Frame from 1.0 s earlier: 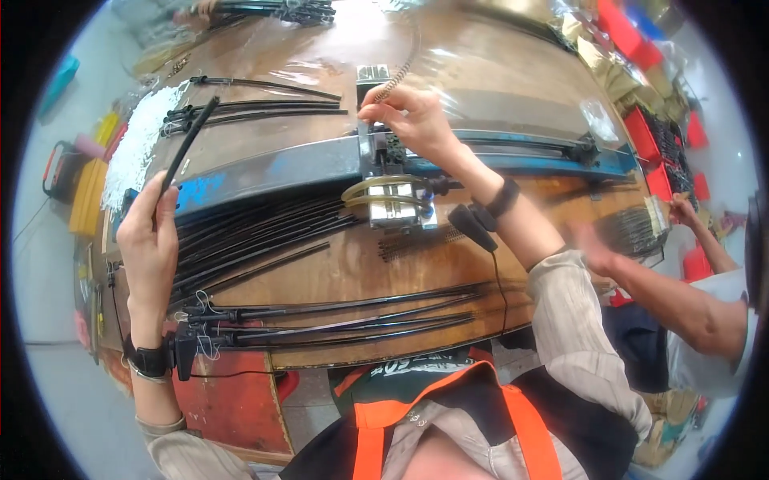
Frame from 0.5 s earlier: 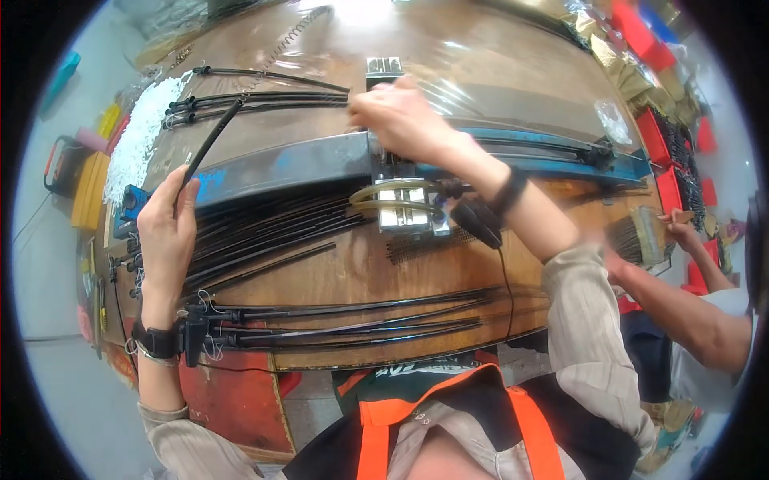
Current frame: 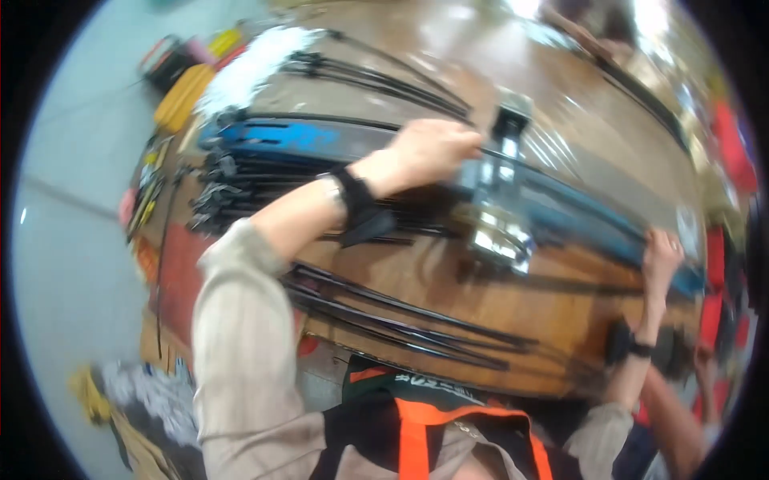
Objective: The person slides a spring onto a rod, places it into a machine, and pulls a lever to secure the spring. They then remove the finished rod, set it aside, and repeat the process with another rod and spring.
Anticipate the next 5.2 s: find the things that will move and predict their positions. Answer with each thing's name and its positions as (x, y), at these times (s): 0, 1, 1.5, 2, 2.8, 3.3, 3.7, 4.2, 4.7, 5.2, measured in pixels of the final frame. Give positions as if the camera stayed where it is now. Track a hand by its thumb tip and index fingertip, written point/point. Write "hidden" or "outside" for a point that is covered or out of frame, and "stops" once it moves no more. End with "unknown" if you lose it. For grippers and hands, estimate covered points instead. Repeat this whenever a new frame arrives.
black rod with end fitting: (354, 121) (356, 133) (358, 133) (347, 91) (368, 98) stops
black rod with end fitting: (319, 235) (319, 235) (319, 235) (319, 235) (328, 253) (367, 287) (390, 196) (442, 167) (393, 157) (394, 178)
long coil spring: hidden hidden hidden hidden (574, 304) (572, 296) (618, 291) (603, 287) (599, 282) (608, 296)
left hand: (465, 155)/(461, 150) (459, 151)/(454, 151) (460, 150)/(452, 148) (413, 124)/(410, 117) (418, 280)/(410, 274) (415, 306)/(418, 302) (467, 236)/(505, 227) (506, 194)/(548, 190) (423, 170)/(471, 152) (408, 198)/(463, 174)
right hand: (649, 233)/(648, 231) (590, 254)/(592, 236) (546, 249)/(550, 232) (492, 290)/(493, 287) (475, 281)/(470, 274) (471, 322)/(469, 305) (557, 269)/(574, 249) (592, 239)/(615, 221) (581, 253)/(592, 225) (558, 242)/(563, 225)

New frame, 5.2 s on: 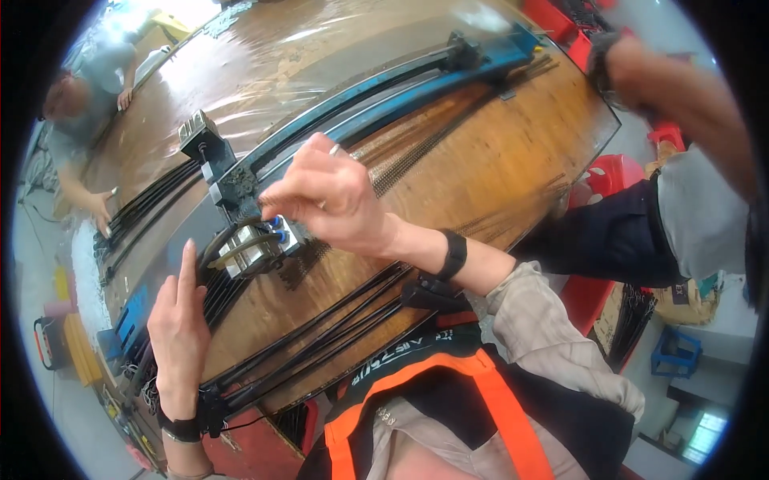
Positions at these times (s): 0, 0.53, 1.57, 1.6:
black rod with end fitting: (202, 264) (207, 290) (213, 289) (228, 285)
long coil spring: (390, 170) (348, 207) (384, 172) (379, 182)
left hand: (187, 295)/(184, 246) (196, 309)/(193, 277) (210, 319)/(206, 284) (212, 315)/(209, 280)
right hand: (274, 205)/(266, 186) (284, 231)/(273, 215) (316, 203)/(308, 184) (310, 208)/(300, 193)

